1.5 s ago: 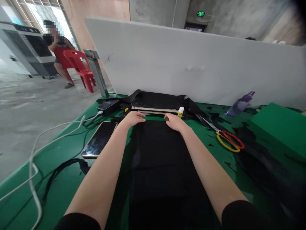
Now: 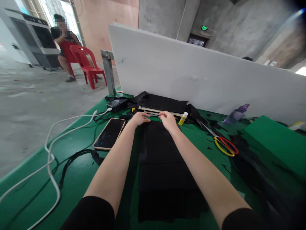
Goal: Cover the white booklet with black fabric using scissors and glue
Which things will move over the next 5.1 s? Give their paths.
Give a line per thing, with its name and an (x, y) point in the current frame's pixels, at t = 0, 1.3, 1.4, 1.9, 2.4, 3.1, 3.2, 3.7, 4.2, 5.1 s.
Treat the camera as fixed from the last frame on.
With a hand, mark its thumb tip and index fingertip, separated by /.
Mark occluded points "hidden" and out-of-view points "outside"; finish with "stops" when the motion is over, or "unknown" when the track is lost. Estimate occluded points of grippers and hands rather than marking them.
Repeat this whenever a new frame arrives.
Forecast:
left hand: (151, 121)/(151, 117) (150, 118)/(151, 112) (150, 118)/(150, 113) (152, 119)/(152, 114) (152, 114)/(151, 115) (151, 121)/(153, 117) (151, 122)/(153, 117) (152, 120)/(150, 117) (152, 120)/(151, 121) (149, 119)/(146, 120)
right hand: (160, 116)/(156, 114) (154, 118)/(152, 119) (154, 118)/(152, 119) (155, 117)/(153, 118) (154, 118)/(152, 116) (153, 119)/(151, 118) (153, 119)/(150, 118) (152, 119)/(150, 118) (161, 119)/(157, 120) (170, 120)/(165, 121)

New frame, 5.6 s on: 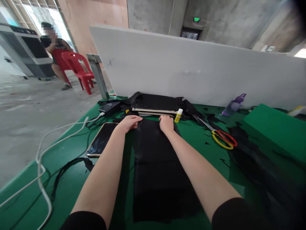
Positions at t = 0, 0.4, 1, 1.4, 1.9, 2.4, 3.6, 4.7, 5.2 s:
black fabric sheet: (157, 159) (163, 160) (163, 159) (164, 160) (163, 159) (163, 159) (162, 159) stops
right hand: (163, 119)/(159, 118) (172, 121)/(166, 121) (169, 119)/(166, 121) (159, 122)/(156, 122) (148, 121)/(147, 122) (144, 121)/(143, 122) (144, 121)/(145, 120) (144, 122)/(144, 120) (143, 121)/(143, 122)

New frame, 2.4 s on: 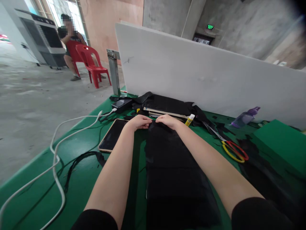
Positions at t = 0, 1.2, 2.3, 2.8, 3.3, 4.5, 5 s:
left hand: (153, 122)/(153, 122) (156, 117)/(151, 122) (155, 120)/(153, 120) (154, 122)/(154, 122) (157, 121)/(158, 118) (160, 125)/(156, 124) (159, 129)/(154, 123)

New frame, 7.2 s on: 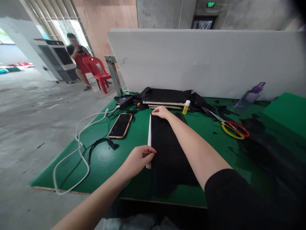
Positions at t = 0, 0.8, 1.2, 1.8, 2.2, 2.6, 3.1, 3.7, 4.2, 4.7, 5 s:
black fabric sheet: (171, 147) (171, 147) (171, 147) (172, 147) (171, 146) (172, 146) (172, 147) (173, 145) (174, 142) (172, 138) (172, 138)
left hand: (155, 155)/(157, 153) (156, 159)/(152, 158) (154, 167)/(149, 160) (154, 168)/(151, 153) (153, 167)/(155, 155) (153, 169)/(155, 155) (152, 165)/(154, 159) (164, 166)/(162, 145) stops
right hand: (152, 114)/(152, 114) (152, 114)/(151, 114) (152, 114)/(151, 114) (152, 114)/(152, 115) (152, 114)/(152, 113) (151, 114)/(149, 112) (145, 132)/(150, 119) (145, 128)/(150, 117) (145, 123)/(151, 113) (141, 122)/(147, 113) (162, 114)/(155, 118)

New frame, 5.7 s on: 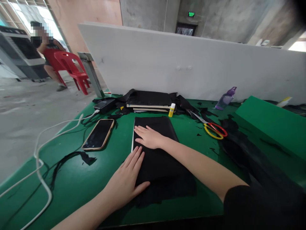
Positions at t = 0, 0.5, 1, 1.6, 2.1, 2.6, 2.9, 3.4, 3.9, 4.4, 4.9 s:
left hand: (148, 181)/(146, 153) (149, 180)/(146, 151) (148, 171)/(144, 146) (148, 172)/(144, 146) (147, 172)/(144, 146) (146, 172)/(150, 151) (146, 174)/(150, 152) (145, 174)/(149, 152) (145, 174)/(149, 153) (148, 144)/(147, 146) (155, 149)/(155, 138)
right hand: (135, 140)/(134, 130) (129, 127)/(133, 118) (135, 119)/(135, 112) (134, 133)/(136, 122) (131, 125)/(135, 117) (130, 124)/(135, 115) stops

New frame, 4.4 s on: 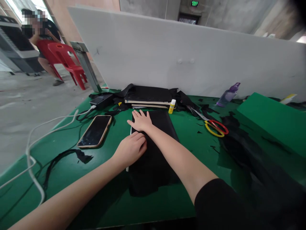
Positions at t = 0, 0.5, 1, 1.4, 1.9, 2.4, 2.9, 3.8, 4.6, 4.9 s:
left hand: (146, 142)/(146, 144) (154, 147)/(155, 136) (152, 152)/(154, 136) (150, 155)/(153, 137) stops
right hand: (127, 120)/(133, 111) (126, 120)/(133, 111) (126, 121)/(132, 111) (127, 121)/(132, 111) (126, 121)/(132, 110) (145, 116)/(146, 107) (145, 125)/(148, 114) (128, 125)/(134, 114) (132, 122)/(133, 113) unknown

